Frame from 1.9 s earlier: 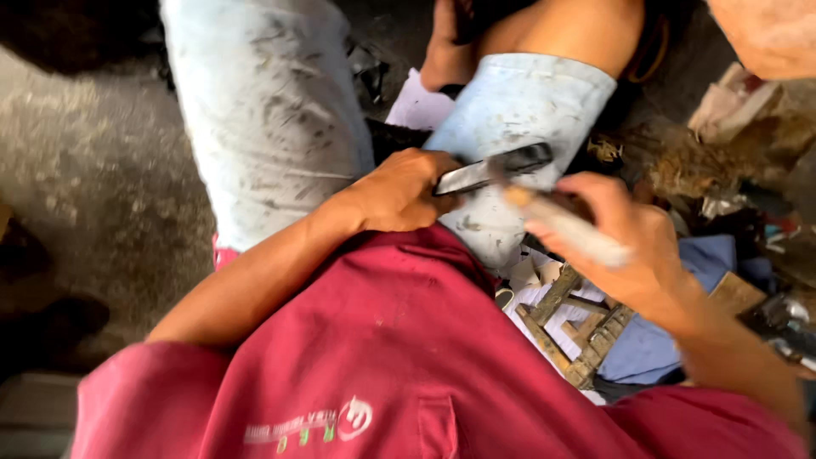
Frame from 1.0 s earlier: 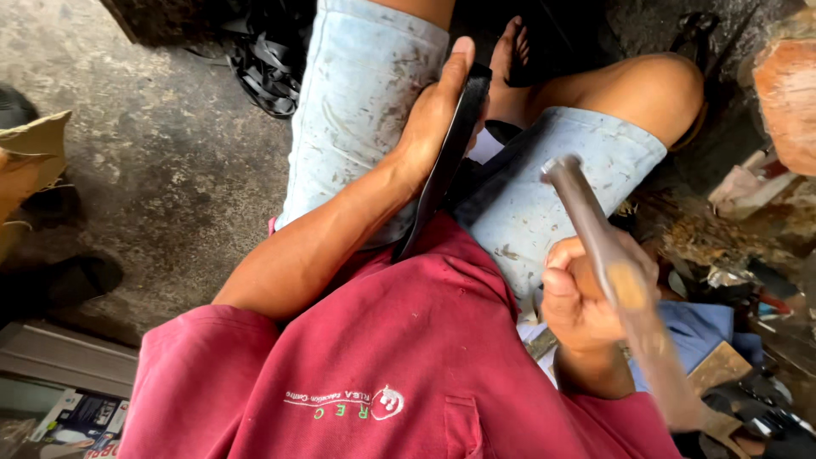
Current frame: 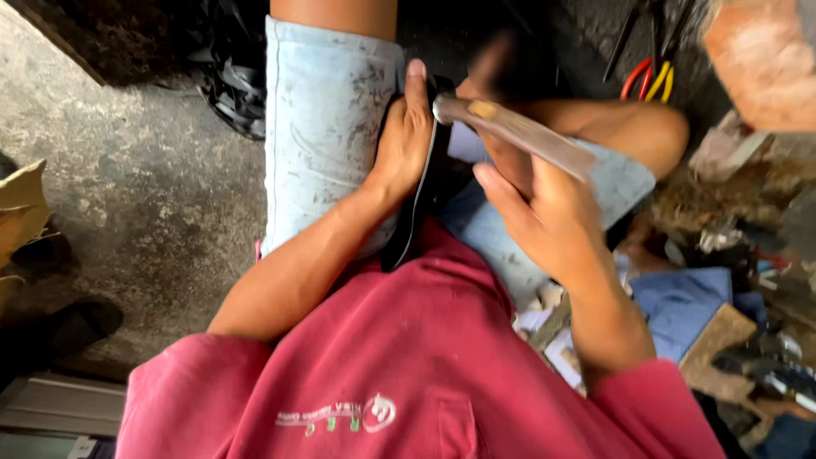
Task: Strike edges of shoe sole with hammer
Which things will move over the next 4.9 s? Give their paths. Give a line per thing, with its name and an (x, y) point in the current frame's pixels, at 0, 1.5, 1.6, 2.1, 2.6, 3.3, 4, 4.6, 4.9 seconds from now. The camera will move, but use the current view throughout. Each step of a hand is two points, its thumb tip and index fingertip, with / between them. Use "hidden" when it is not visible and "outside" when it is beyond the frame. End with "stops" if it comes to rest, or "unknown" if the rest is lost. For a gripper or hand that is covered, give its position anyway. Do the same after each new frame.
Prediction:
black rubber shoe sole: (425, 176) (404, 183) (420, 188) (551, 185) (547, 191) (554, 196) (556, 227) (483, 210) (462, 146)
wooden-handled cobbler's hammer: (504, 134) (549, 175) (555, 179) (749, 305) (605, 229) (609, 236) (624, 251) (594, 214) (600, 184)
left hand: (423, 65)/(455, 126) (403, 109)/(454, 112) (450, 186)/(474, 117) (561, 201)/(576, 166) (559, 208)/(565, 183) (564, 209)/(571, 193) (564, 245)/(575, 229) (469, 225)/(464, 201) (424, 166)/(406, 142)
right hand: (513, 190)/(522, 161) (514, 196)/(501, 189) (526, 202)/(516, 195) (685, 290)/(677, 280) (598, 244)/(613, 231) (600, 254)/(606, 247) (610, 270)/(609, 289) (564, 253)/(576, 210) (569, 231)/(583, 205)

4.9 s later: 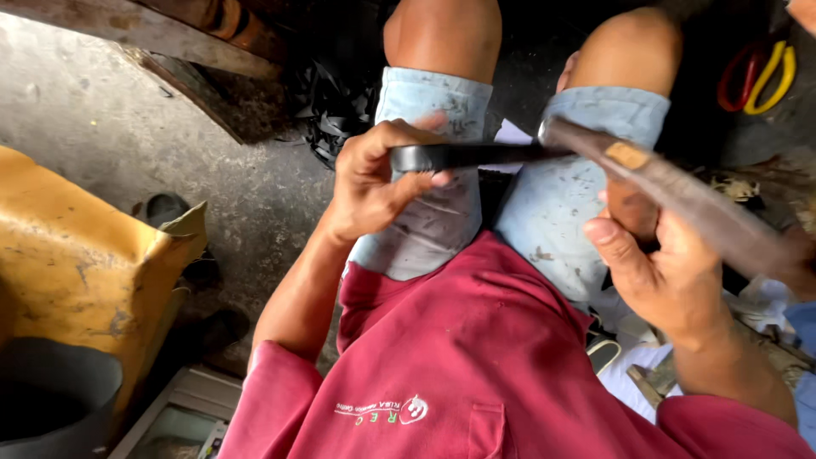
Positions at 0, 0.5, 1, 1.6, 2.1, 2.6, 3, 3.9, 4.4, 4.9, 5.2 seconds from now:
black rubber shoe sole: (478, 156) (448, 131) (419, 189) (433, 189) (431, 185) (432, 180) (440, 185) (418, 186) (424, 183) (424, 178) (416, 163)
wooden-handled cobbler's hammer: (631, 179) (572, 142) (528, 160) (574, 185) (491, 144) (503, 123) (530, 174) (599, 165) (463, 137) (497, 172) (538, 171)
left hand: (445, 176)/(428, 158) (438, 162)/(426, 133) (408, 174)/(378, 111) (437, 174)/(405, 135) (435, 171)/(402, 136) (430, 171)/(398, 136) (435, 183)/(410, 162) (405, 184)/(384, 154) (411, 176)/(391, 146) (411, 180)/(390, 150) (397, 158)/(373, 128)
right hand: (599, 228)/(620, 201) (530, 194)/(541, 165) (516, 184)/(524, 162) (463, 163)/(488, 129) (464, 160)/(489, 150) (535, 156)/(531, 163) (482, 181)/(503, 164) (498, 160)/(509, 146) (476, 162)/(500, 128) (487, 189)/(507, 178) (468, 174)/(492, 164)

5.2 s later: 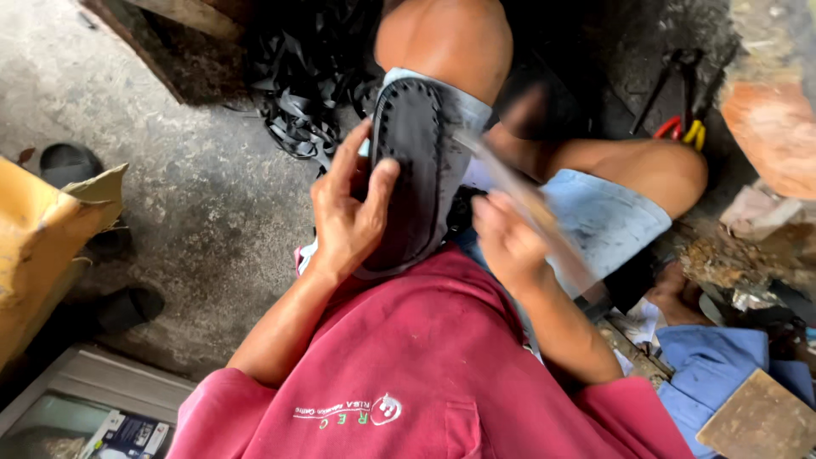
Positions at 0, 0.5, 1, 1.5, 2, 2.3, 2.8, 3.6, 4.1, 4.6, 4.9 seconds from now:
black rubber shoe sole: (407, 176) (399, 135) (399, 97) (469, 127) (490, 179) (481, 179) (477, 177) (483, 179) (425, 176) (421, 181) (393, 195)
wooden-handled cobbler's hammer: (525, 208) (549, 203) (504, 191) (579, 189) (658, 243) (526, 235) (485, 202) (574, 242) (544, 206) (537, 264) (522, 208)
left hand: (388, 168)/(368, 132) (383, 119)/(359, 83) (373, 68)/(339, 35) (441, 139)/(421, 117) (448, 194)/(444, 161) (444, 191)/(441, 163) (445, 190)/(439, 146) (472, 192)/(448, 168) (411, 192)/(383, 194) (393, 186)/(373, 186) (374, 221)/(350, 208)
right hand: (458, 198)/(482, 191) (482, 193)/(501, 170) (474, 206)/(488, 186) (513, 218)/(544, 199) (584, 241)/(609, 228) (499, 251)/(526, 250) (497, 230)/(522, 189) (543, 254)/(559, 230) (511, 237)/(524, 218) (460, 220)/(481, 215) (473, 221)/(479, 206)

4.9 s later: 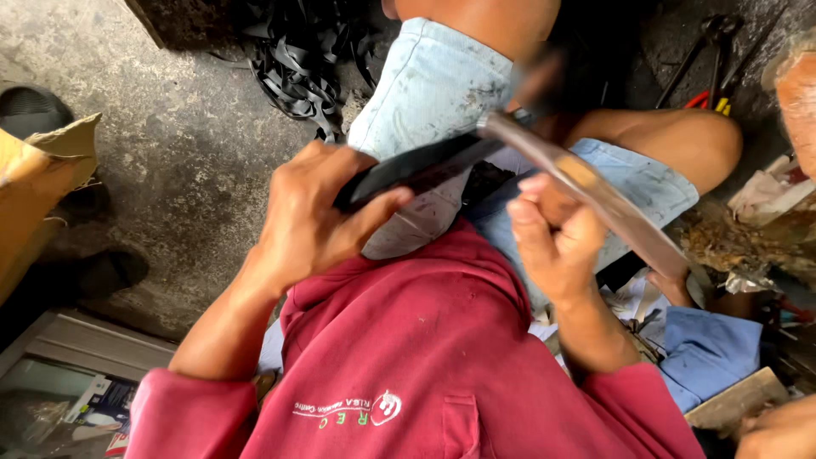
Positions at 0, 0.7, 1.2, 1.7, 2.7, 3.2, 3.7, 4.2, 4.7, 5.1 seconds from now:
black rubber shoe sole: (427, 166) (448, 169) (394, 172) (496, 182) (483, 212) (440, 185) (425, 178) (427, 167) (429, 174) (431, 176)
wooden-handled cobbler's hammer: (567, 189) (597, 190) (625, 219) (663, 151) (619, 221) (674, 158) (526, 123) (531, 133) (545, 152) (579, 144)
left hand: (404, 194)/(377, 177) (428, 197)/(415, 185) (397, 183)/(371, 187) (456, 227)/(428, 229) (497, 215)/(505, 179) (449, 138)/(421, 149) (440, 114)/(405, 126) (439, 109)/(412, 119) (446, 112)/(421, 116) (442, 129)/(418, 130)
right hand: (511, 199)/(518, 184) (568, 234)/(582, 203) (553, 218)/(554, 181) (564, 188)/(567, 147) (604, 271)/(615, 209) (612, 209)/(611, 167) (509, 149)/(532, 104) (517, 159)/(525, 146) (524, 182)/(540, 161) (516, 166)/(539, 153)

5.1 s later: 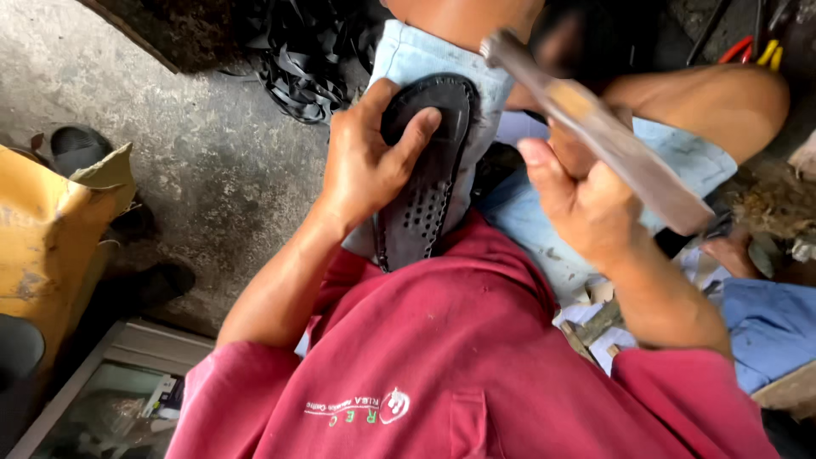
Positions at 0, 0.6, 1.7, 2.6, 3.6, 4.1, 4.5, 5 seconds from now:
black rubber shoe sole: (425, 172) (406, 158) (396, 92) (561, 165) (569, 173) (563, 172) (552, 168) (586, 193)
wooden-handled cobbler's hammer: (576, 121) (541, 187) (502, 169) (752, 209) (692, 274) (615, 254) (612, 239) (714, 190)
left hand: (429, 123)/(406, 126) (386, 118)/(369, 118) (375, 14)/outside (498, 183)/(506, 164) (559, 193)/(553, 167) (552, 189)/(537, 167) (552, 183)/(533, 160) (575, 213)/(566, 190)
right hand: (510, 153)/(535, 135) (498, 216)/(513, 201) (490, 204)/(497, 188) (668, 216)/(710, 195) (653, 287)/(698, 263) (629, 253)/(666, 243) (631, 251)/(661, 239) (640, 211)/(662, 196)

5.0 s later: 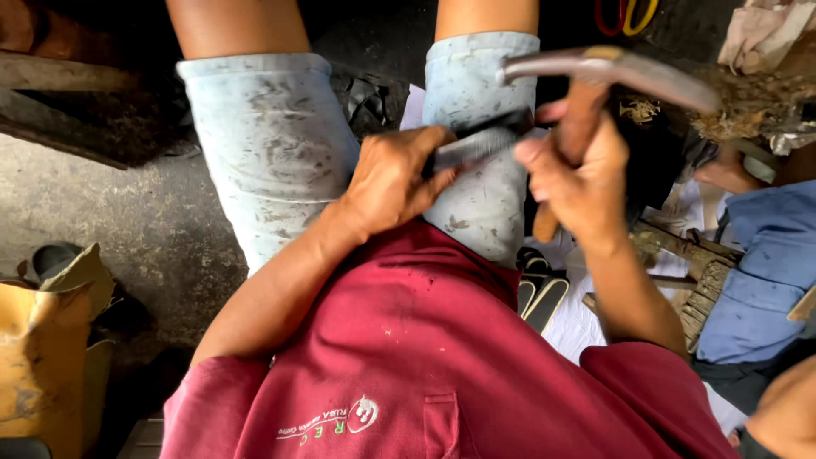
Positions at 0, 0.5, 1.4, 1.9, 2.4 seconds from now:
black rubber shoe sole: (472, 145) (409, 204) (341, 158) (325, 143) (500, 254)
wooden-handled cobbler's hammer: (587, 99) (650, 219) (363, 188) (445, 234) (459, 262)
left hand: (467, 168)/(451, 149) (423, 222)/(425, 188) (334, 190)/(315, 187) (291, 183)/(256, 162) (441, 211)/(426, 167)
right hand: (528, 145)/(547, 124) (563, 239)/(566, 208) (390, 228)/(403, 177) (438, 261)/(454, 275) (483, 278)/(536, 220)

